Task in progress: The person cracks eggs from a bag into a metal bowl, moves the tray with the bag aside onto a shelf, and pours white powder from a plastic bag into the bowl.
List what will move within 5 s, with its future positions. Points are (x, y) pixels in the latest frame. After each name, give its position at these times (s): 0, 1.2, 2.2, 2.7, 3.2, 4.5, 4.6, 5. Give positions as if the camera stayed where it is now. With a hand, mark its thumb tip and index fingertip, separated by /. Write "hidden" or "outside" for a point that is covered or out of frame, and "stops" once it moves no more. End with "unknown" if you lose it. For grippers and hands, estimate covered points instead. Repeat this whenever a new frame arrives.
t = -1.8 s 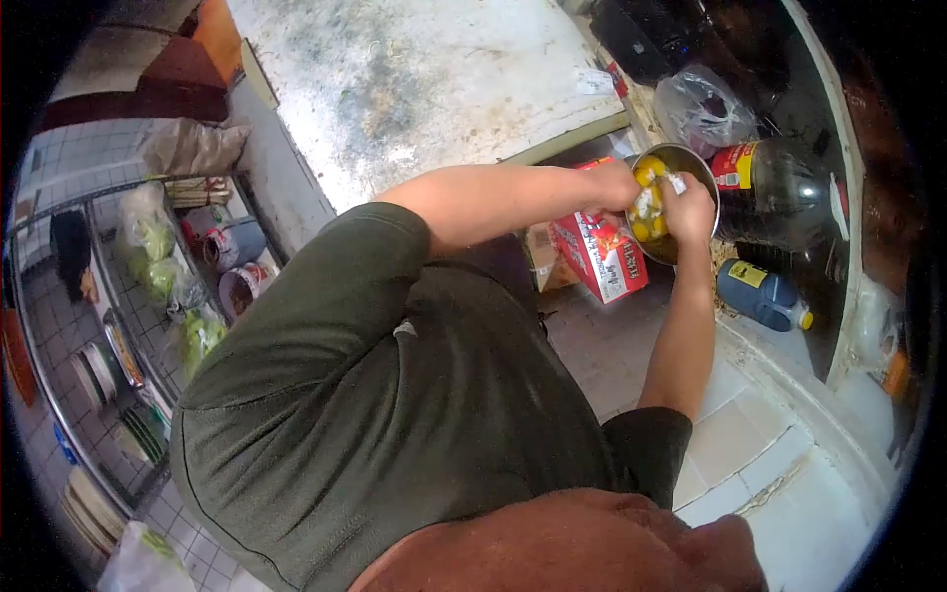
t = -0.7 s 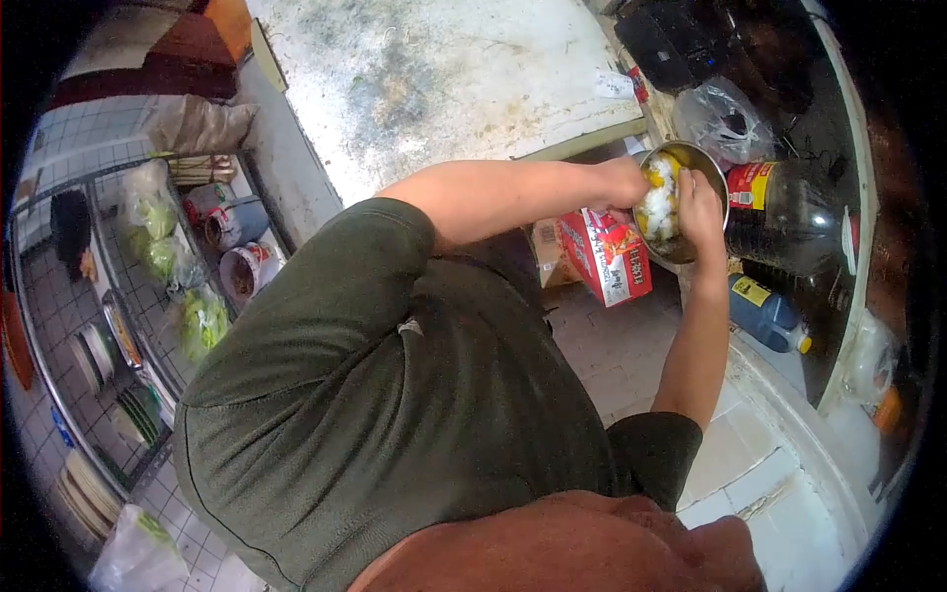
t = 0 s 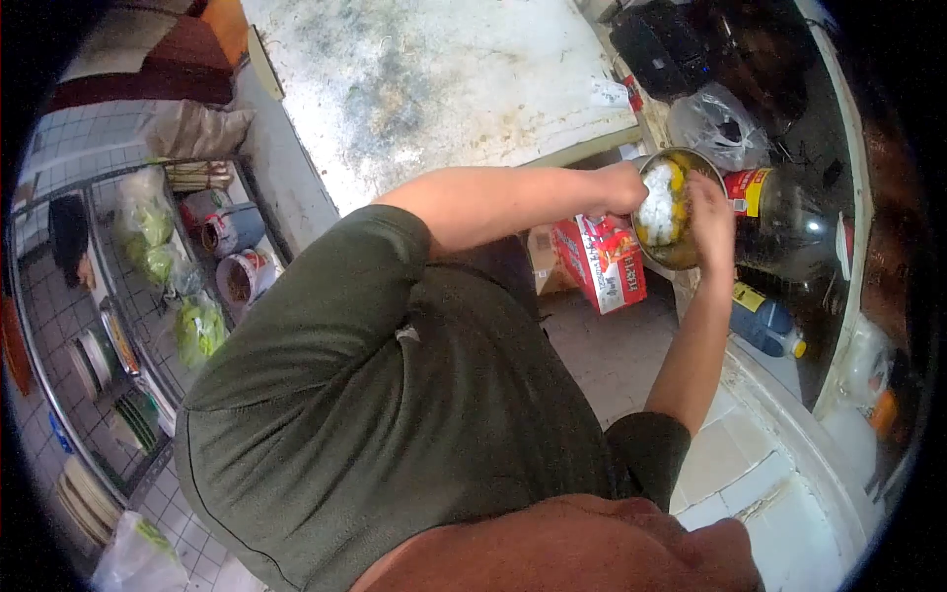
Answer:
metal bowl with eggs: (679, 209) (704, 207) (702, 200) (700, 203) (706, 206) (723, 264) (726, 266) (718, 262)
left hand: (641, 199)/(633, 205) (675, 184)/(664, 170) (673, 177)/(663, 170) (669, 179)/(660, 176) (677, 184)/(666, 176) (697, 240)/(689, 234) (702, 243)/(691, 246) (691, 240)/(681, 250)
right hand: (695, 185)/(692, 178) (883, 338)/(882, 332) (885, 333)/(883, 327) (885, 332)/(882, 326) (881, 337)/(879, 332) (891, 361)/(890, 353) (892, 372)/(892, 362) (828, 299)/(821, 292)

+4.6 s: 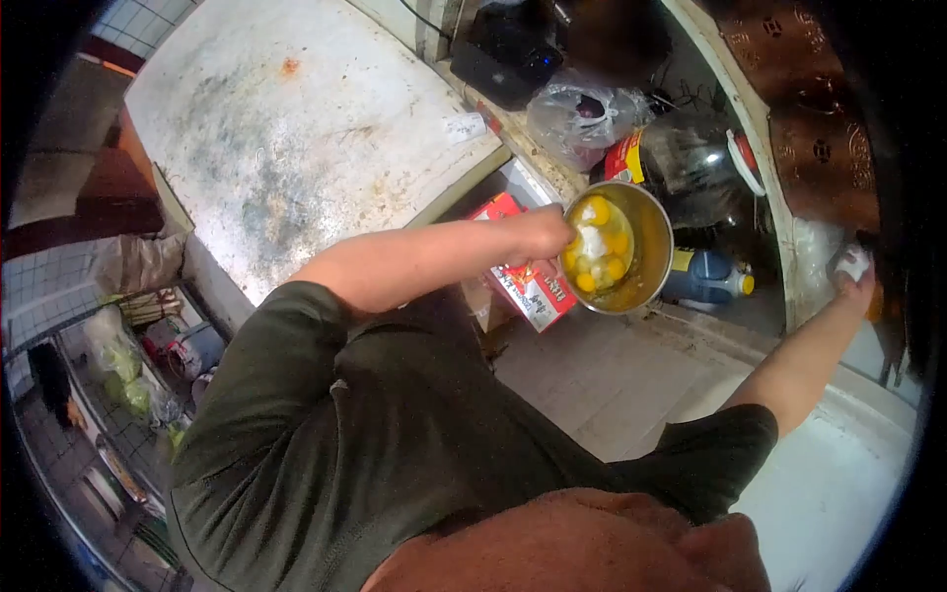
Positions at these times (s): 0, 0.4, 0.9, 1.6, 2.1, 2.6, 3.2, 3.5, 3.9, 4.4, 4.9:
metal bowl with eggs: (614, 247) (603, 247) (551, 238) (542, 222) (556, 220) (568, 218) (567, 201) (566, 195) (573, 207) stops
left hand: (577, 237)/(573, 242) (567, 238)/(563, 251) (512, 238)/(515, 250) (499, 230)/(506, 238) (513, 230)/(513, 235) (529, 213)/(532, 209) (524, 192)/(515, 185) (526, 189)/(516, 176) (532, 198)/(526, 189) stops
right hand: (862, 251)/(858, 243) (745, 226)/(735, 222) (567, 194)/(580, 197) (546, 188)/(560, 179) (547, 212)/(553, 192) (837, 277)/(829, 264) (838, 221)/(833, 220) (837, 231)/(833, 229) (835, 226)/(830, 224) (836, 220)/(831, 217) (836, 218)/(832, 215)

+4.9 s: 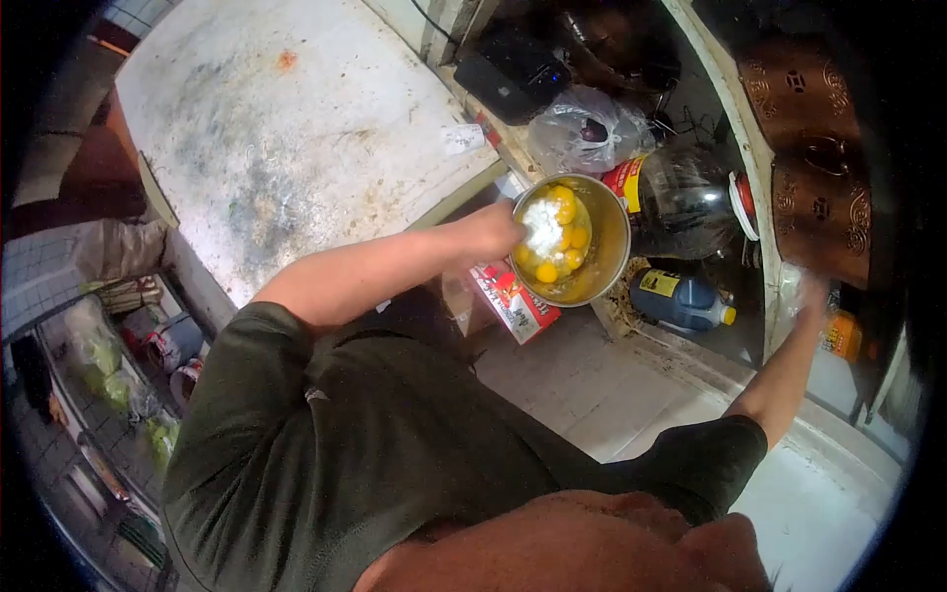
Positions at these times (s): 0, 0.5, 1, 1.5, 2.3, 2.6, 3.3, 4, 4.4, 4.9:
metal bowl with eggs: (570, 240) (579, 256) (612, 281) (604, 287) (505, 252) (496, 243) (519, 242) (557, 244) (560, 221) (567, 224)
left hand: (527, 230)/(522, 218) (540, 243)/(531, 231) (573, 267)/(569, 274) (568, 284)/(568, 289) (467, 254)/(473, 260) (460, 248)/(467, 255) (478, 250)/(479, 260) (517, 238)/(515, 225) (519, 214)/(510, 203) (525, 217)/(520, 200)
right hand: (824, 259)/(819, 255) (831, 268)/(827, 262) (846, 293)/(845, 287) (767, 293)/(759, 285) (519, 212)/(540, 211) (521, 212)/(529, 193) (525, 230)/(527, 216) (824, 292)/(822, 292) (817, 268)/(819, 268) (819, 270)/(818, 267)

